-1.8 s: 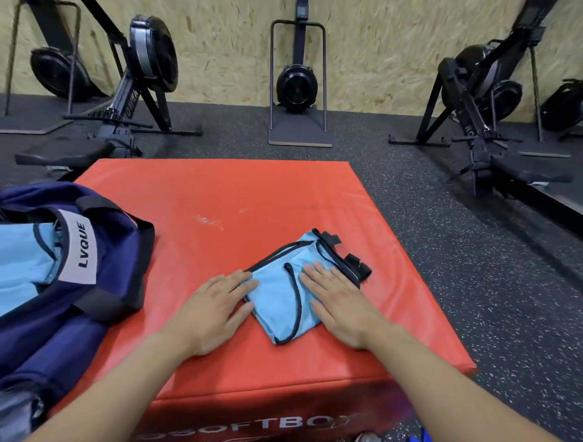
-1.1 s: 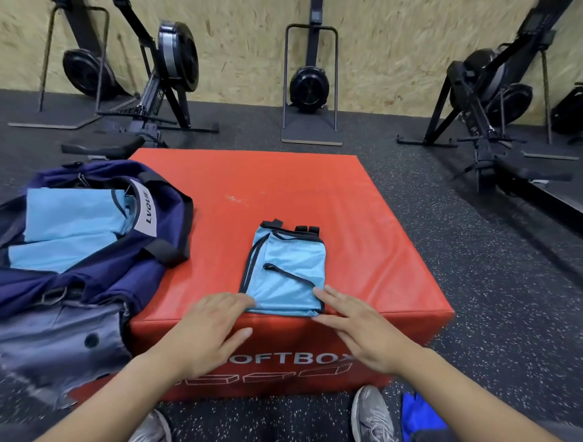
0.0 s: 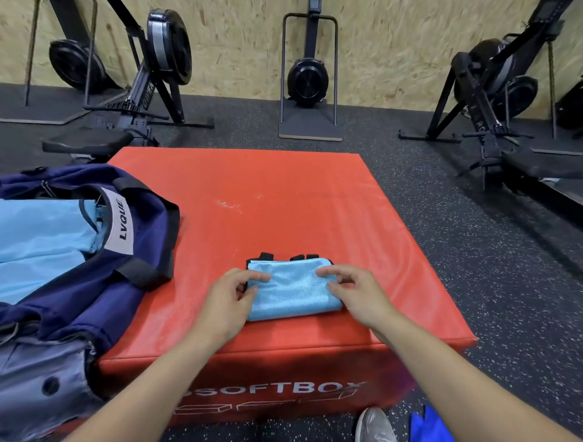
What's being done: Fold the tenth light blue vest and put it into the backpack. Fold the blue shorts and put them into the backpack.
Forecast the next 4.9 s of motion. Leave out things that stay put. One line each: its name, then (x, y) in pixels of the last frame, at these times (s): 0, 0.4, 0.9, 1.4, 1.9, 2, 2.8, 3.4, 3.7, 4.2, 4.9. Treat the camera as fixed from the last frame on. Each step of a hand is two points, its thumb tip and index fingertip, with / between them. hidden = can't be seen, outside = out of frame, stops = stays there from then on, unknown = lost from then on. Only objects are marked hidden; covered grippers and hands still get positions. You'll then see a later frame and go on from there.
light blue vest with black trim: (291, 288) (290, 290) (266, 278) (31, 256) (27, 250) (30, 253) (42, 254) (43, 258) (57, 249) stops
left hand: (256, 288)/(272, 280) (265, 298)/(277, 281) (230, 289)/(245, 256) outside outside/(4, 237) outside/(9, 243) (25, 238)/(41, 210) (28, 244)/(36, 215) (10, 228)/(16, 197) (78, 210)/(95, 159) outside
right hand: (329, 287)/(316, 275) (322, 294)/(309, 281) (308, 289)/(296, 265) (107, 270)/(92, 240) (89, 249)/(65, 230) (88, 253)/(69, 238) (56, 239)/(73, 218) (50, 244)/(69, 223) (14, 220)/(41, 189) (131, 210)/(145, 162) outside

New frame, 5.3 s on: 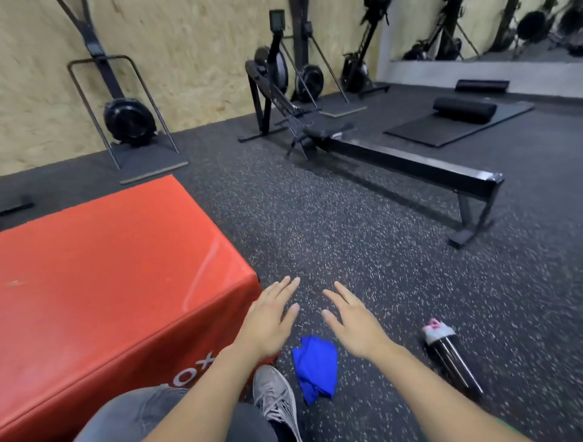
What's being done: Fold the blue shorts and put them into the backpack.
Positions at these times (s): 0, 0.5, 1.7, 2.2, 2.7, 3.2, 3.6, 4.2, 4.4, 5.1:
royal blue shorts: (316, 367) (316, 367) (271, 260) (48, 219) outside outside hidden outside outside hidden
left hand: (297, 303)/(298, 277) (296, 329)/(297, 311) (255, 237)/(255, 221) (36, 164)/(27, 145) unknown
right hand: (324, 309)/(326, 287) (317, 366)/(315, 352) (282, 258)/(268, 249) (75, 156)/(41, 135) outside outside unknown

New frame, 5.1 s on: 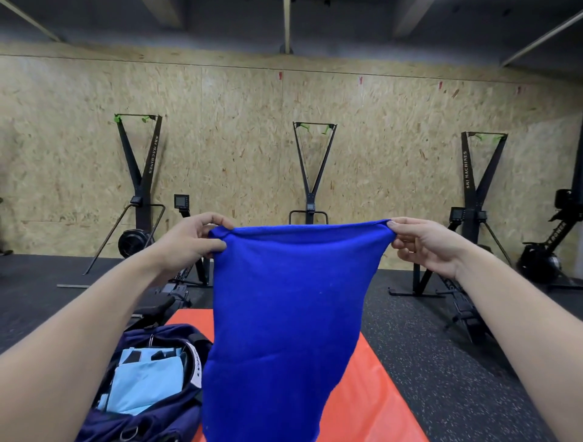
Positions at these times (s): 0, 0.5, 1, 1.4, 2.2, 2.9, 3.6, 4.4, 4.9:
royal blue shorts: (287, 328) (310, 323) (292, 271) (294, 287) (298, 415) (298, 420) (297, 394) (288, 384) (289, 402)
left hand: (224, 245)/(233, 235) (251, 232)/(253, 243) (252, 221)/(254, 214) (251, 249)/(252, 260) (233, 383)/(242, 375) (266, 371)/(265, 367) (283, 401)/(274, 390) (272, 398)/(274, 378) outside/(274, 410)
right hand: (386, 227)/(382, 227) (358, 236)/(362, 238) (348, 217)/(347, 215) (354, 262)/(353, 262) (363, 386)/(357, 377) (342, 379)/(337, 366) (305, 387)/(304, 368) (286, 401)/(288, 383) (327, 439)/(314, 418)

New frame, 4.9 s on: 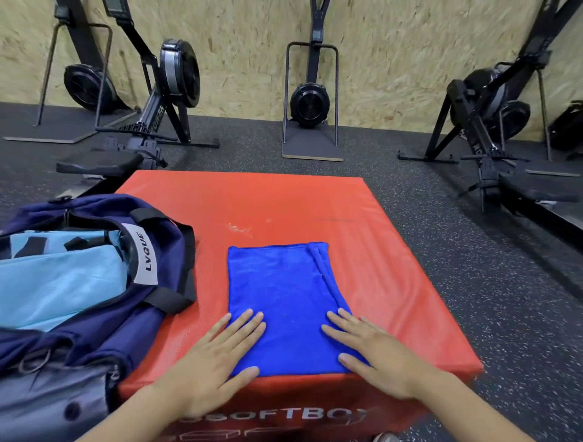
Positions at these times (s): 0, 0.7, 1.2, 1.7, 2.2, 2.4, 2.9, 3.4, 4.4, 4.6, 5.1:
royal blue shorts: (287, 308) (288, 319) (298, 309) (295, 303) (292, 297) (287, 295) (290, 296) (278, 299) (272, 304) (281, 317) (286, 318)
left hand: (258, 366)/(265, 320) (219, 391)/(235, 364) (235, 312)/(245, 300) (242, 295)/(251, 274) (268, 287)/(269, 280) (268, 296)/(263, 276) (267, 299)/(258, 285) (264, 311)/(258, 298) (249, 370)/(263, 354) (252, 350)/(262, 342) (254, 325)/(259, 299)
right hand: (340, 355)/(322, 325) (369, 376)/(353, 363) (370, 311)/(357, 307) (336, 288)/(336, 262) (314, 269)/(309, 249) (298, 292)/(293, 269) (290, 304)/(298, 277) (293, 316)/(293, 284) (329, 346)/(310, 340) (330, 344)/(323, 344) (313, 308)/(305, 279)

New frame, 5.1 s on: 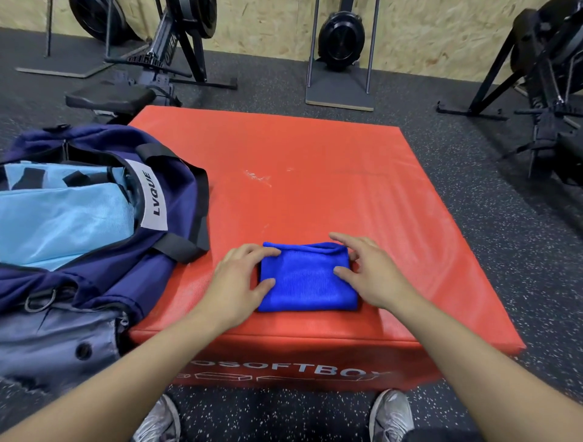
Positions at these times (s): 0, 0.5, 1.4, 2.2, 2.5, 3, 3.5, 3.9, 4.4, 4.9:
royal blue shorts: (306, 277) (302, 280) (236, 237) (112, 210) (124, 213) (394, 194) stops
navy duffel backpack: (82, 248) (82, 248) (82, 248) (82, 248) (82, 248) (88, 248) (97, 239) (169, 231) (314, 222) (355, 226)
left hand: (271, 282)/(277, 255) (273, 289)/(280, 264) (146, 274)/(154, 222) (18, 197)/(32, 172) (52, 203)/(58, 182) outside outside (69, 178)/(80, 155) (311, 165)/(319, 145) (395, 170)/(392, 146)
right hand: (337, 269)/(329, 237) (330, 286)/(315, 260) (236, 259)/(233, 208) (41, 173)/(54, 149) (71, 200)/(82, 181) (120, 177)/(115, 143) (151, 170)/(136, 146) (240, 143)/(224, 120) (431, 128)/(416, 108) (502, 153)/(495, 132)

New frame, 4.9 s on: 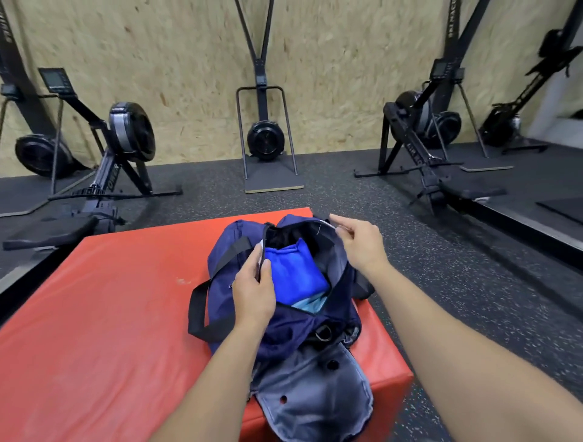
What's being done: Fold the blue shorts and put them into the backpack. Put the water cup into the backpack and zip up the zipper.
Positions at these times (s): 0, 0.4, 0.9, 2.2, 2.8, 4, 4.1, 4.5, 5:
navy duffel backpack: (282, 301) (269, 295) (269, 295) (269, 295) (269, 295) (269, 295) (269, 295) (261, 304) (264, 300)
clear water bottle with grey and pink lid: hidden hidden outside outside outside outside outside (417, 430) (407, 413)
left hand: (265, 263)/(262, 245) (366, 279)/(354, 253) outside outside outside (346, 361)/(346, 333) (331, 357)/(336, 335) (316, 341)/(327, 319) (306, 306)/(336, 292)
right hand: (339, 232)/(330, 219) (406, 269)/(405, 246) outside outside outside outside/(427, 391) outside/(421, 396) (408, 430)/(410, 388) (396, 412)/(391, 370)

